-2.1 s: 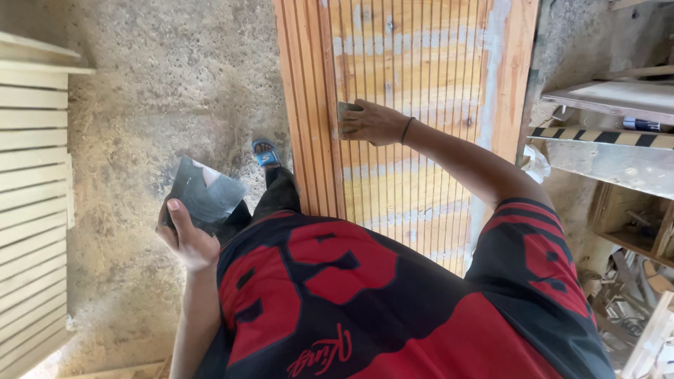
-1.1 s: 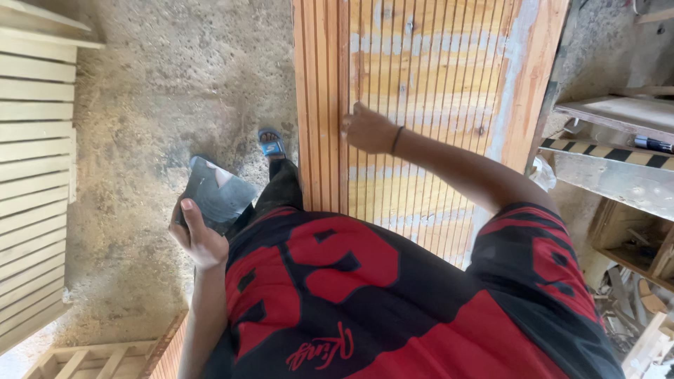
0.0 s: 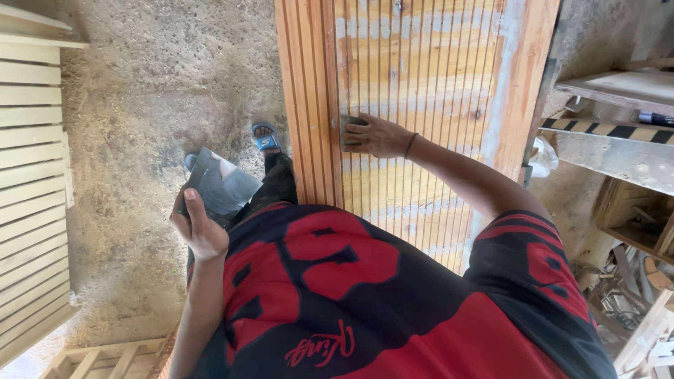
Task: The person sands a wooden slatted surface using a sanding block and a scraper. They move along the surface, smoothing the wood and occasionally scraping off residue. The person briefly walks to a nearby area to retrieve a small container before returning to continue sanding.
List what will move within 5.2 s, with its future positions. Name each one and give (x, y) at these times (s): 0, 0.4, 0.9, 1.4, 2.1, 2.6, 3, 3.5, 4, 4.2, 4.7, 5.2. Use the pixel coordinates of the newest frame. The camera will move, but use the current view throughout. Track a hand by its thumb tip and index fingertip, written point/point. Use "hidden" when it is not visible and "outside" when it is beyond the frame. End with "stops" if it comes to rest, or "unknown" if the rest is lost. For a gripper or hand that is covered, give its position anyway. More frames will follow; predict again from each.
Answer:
wide metal scraper blade: (220, 186) (224, 183) (221, 191) (235, 182) (235, 251) (251, 326) (270, 306) (201, 246) (192, 260) (193, 256) (206, 251) (209, 258)
small metal scraper blade: (351, 133) (345, 125) (353, 111) (345, 160) (296, 300) outside (300, 347) (374, 171) (354, 134) (352, 133) (353, 135) (350, 142)
left hand: (190, 196)/(200, 186) (208, 197)/(195, 185) (205, 205)/(193, 191) (228, 199)/(201, 180) (189, 249)/(212, 222) (218, 330)/(242, 303) (249, 312)/(270, 286) (164, 252)/(188, 231) (150, 270)/(162, 256) (155, 265)/(166, 251) (173, 260)/(194, 245) (188, 270)/(184, 255)
right hand: (365, 151)/(342, 152) (354, 150)/(352, 148) (359, 115)/(343, 109) (346, 165)/(338, 161) (296, 309)/(277, 314) outside (289, 363)/(279, 354) (371, 186)/(362, 184) (365, 157)/(347, 155) (365, 155)/(347, 153) (365, 156)/(346, 154) (362, 159)/(358, 159)

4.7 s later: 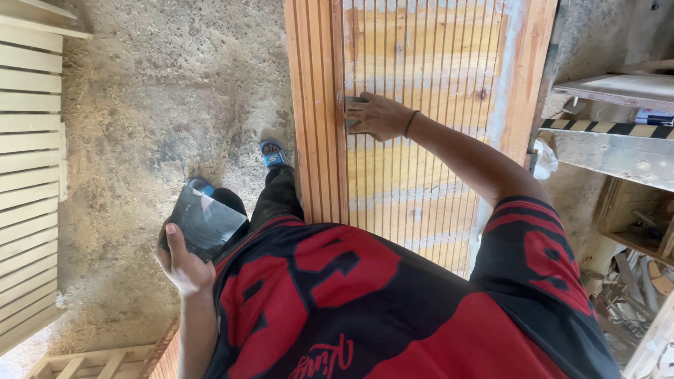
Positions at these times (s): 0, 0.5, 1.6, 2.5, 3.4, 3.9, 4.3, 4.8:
wide metal scraper blade: (203, 222) (207, 234) (223, 214) (248, 193) (284, 186) (292, 180) (281, 175) (268, 234)
small metal scraper blade: (355, 115) (352, 120) (351, 128) (350, 150) (339, 203) (355, 248) (341, 247) (326, 204)
left hand: (169, 228)/(191, 216) (184, 245)/(180, 229) (206, 229)/(193, 212) (234, 207)/(216, 189) (287, 197)/(235, 182) (284, 188)/(261, 159) (237, 177)/(254, 158) (255, 224)/(279, 195)
right hand: (367, 136)/(348, 134) (364, 138)/(361, 138) (358, 146)/(350, 141) (347, 158)/(343, 150) (355, 220)/(336, 203) (368, 259)/(362, 250) (346, 243)/(319, 238) (335, 225)/(308, 212)

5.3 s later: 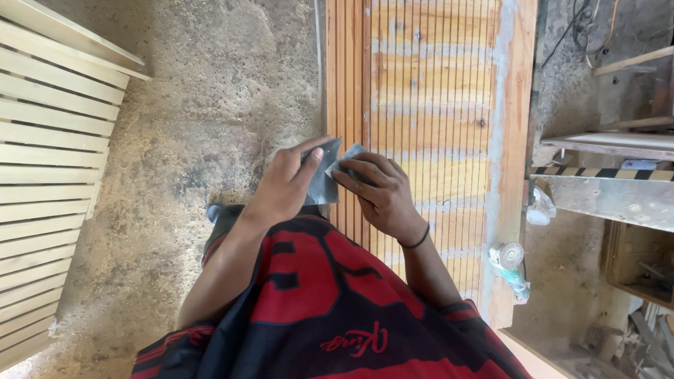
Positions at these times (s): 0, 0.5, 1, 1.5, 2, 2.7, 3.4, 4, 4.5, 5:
wide metal scraper blade: (320, 172) (301, 155) (304, 165) (321, 164) (315, 170) (304, 157) (312, 148) (238, 185) (229, 210) (239, 202)
small metal scraper blade: (350, 166) (334, 182) (354, 158) (377, 186) (359, 184) (385, 161) (388, 172) (383, 154) (378, 154) (375, 152)
left hand: (321, 146)/(331, 134) (294, 128)/(306, 115) (284, 144)/(304, 157) (286, 150)/(310, 146) (290, 166)/(315, 168) (274, 156)/(288, 174) (289, 142)/(294, 165) (210, 178)/(210, 181) (199, 212)/(200, 215) (212, 203)/(219, 206)
right hand: (354, 186)/(334, 173) (345, 202)/(323, 194) (369, 169)/(359, 150) (390, 205)/(384, 203) (350, 203)/(342, 200) (390, 180)/(370, 164) (388, 175)/(377, 164) (390, 171)/(374, 170) (390, 170)/(372, 171) (384, 171)/(373, 168)

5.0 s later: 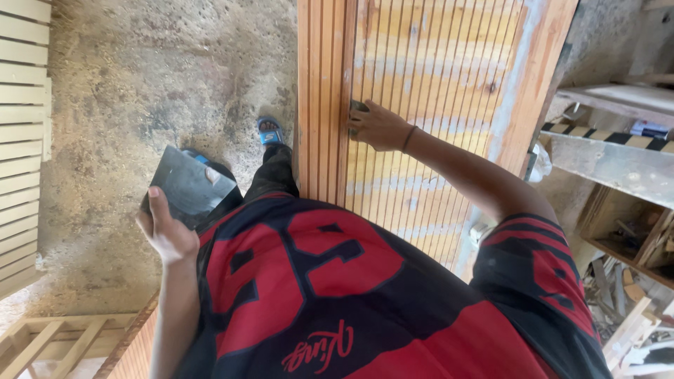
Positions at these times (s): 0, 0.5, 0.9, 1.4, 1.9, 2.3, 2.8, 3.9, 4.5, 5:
wide metal scraper blade: (189, 188) (187, 197) (197, 191) (205, 186) (196, 193) (209, 186) (238, 175) (252, 138) (187, 186) (197, 186)
small metal scraper blade: (358, 118) (364, 118) (364, 132) (360, 131) (364, 117) (369, 125) (364, 159) (358, 160) (362, 134) (357, 127)
left hand: (151, 196)/(165, 192) (148, 204)/(157, 199) (161, 200)/(172, 194) (188, 202)/(174, 184) (161, 205)/(169, 197) (176, 194)/(189, 179) (228, 192)/(204, 167) (219, 147)/(245, 147) (153, 197)/(147, 181) (164, 193)/(182, 198)
right hand: (367, 141)/(355, 138) (373, 141)/(364, 138) (374, 152)/(353, 146) (369, 151)/(355, 148) (370, 135)/(366, 139) (372, 142)/(360, 141) (363, 165)/(346, 155) (361, 176)/(341, 169) (369, 157)/(350, 151) (362, 152)/(356, 146)

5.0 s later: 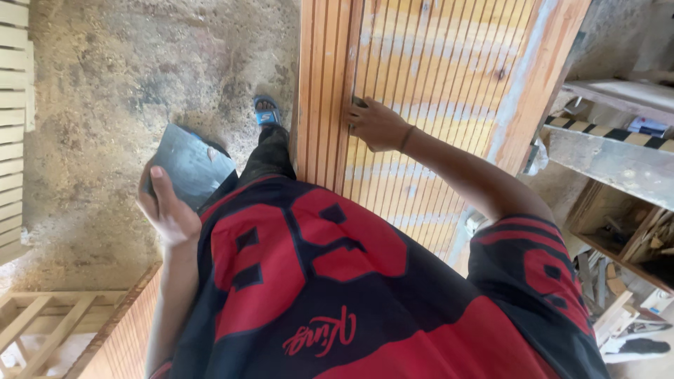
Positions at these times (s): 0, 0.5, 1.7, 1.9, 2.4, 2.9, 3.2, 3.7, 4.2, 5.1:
wide metal scraper blade: (192, 167) (190, 173) (201, 168) (195, 176) (233, 159) (305, 145) (292, 145) (301, 150) (153, 134) (170, 169)
small metal scraper blade: (358, 114) (371, 120) (346, 128) (363, 122) (363, 156) (349, 167) (353, 165) (347, 169) (371, 140) (355, 128)
left hand: (156, 174)/(175, 180) (160, 183)/(159, 165) (167, 176)/(169, 159) (172, 192)/(154, 172) (204, 164)/(201, 146) (290, 155)/(280, 126) (287, 163)/(254, 129) (282, 144)/(301, 126) (106, 138)/(115, 123) (151, 187)/(131, 169)
right hand: (363, 140)/(356, 133) (374, 137)/(369, 137) (349, 157)/(356, 152) (362, 142)/(365, 141) (355, 166)/(346, 155) (359, 193)/(346, 172) (359, 186)/(342, 163) (341, 192)/(324, 178) (371, 165)/(355, 154) (360, 155)/(354, 147)

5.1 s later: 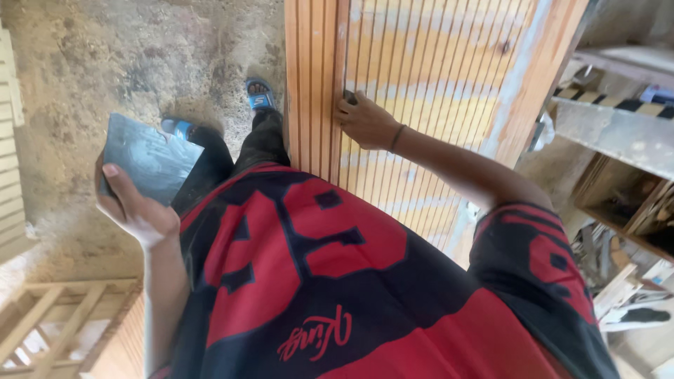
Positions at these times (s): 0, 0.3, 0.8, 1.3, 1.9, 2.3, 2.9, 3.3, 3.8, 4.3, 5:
wide metal scraper blade: (150, 161) (135, 171) (166, 158) (169, 160) (164, 165) (196, 149) (245, 195) (211, 274) (228, 330) (233, 258) (247, 147)
small metal scraper blade: (349, 105) (352, 111) (358, 122) (353, 128) (360, 108) (356, 134) (321, 206) (252, 325) (269, 333) (279, 294) (351, 195)
left hand: (131, 181)/(107, 164) (116, 190)/(89, 173) (136, 173)/(115, 151) (146, 173)/(127, 149) (123, 174)/(126, 159) (167, 159)/(161, 136) (206, 179)/(240, 164) (167, 274)/(189, 250) (222, 324)/(240, 298) (212, 256)/(234, 243) (236, 145)/(251, 145)
right hand: (354, 134)/(348, 126) (359, 131)/(362, 128) (364, 150)/(348, 138) (360, 149)/(345, 143) (358, 113)/(353, 113) (346, 150)/(340, 137) (331, 223)/(319, 206) (256, 334)/(240, 334) (267, 344)/(251, 342) (292, 307)/(276, 303) (355, 203)/(344, 193)

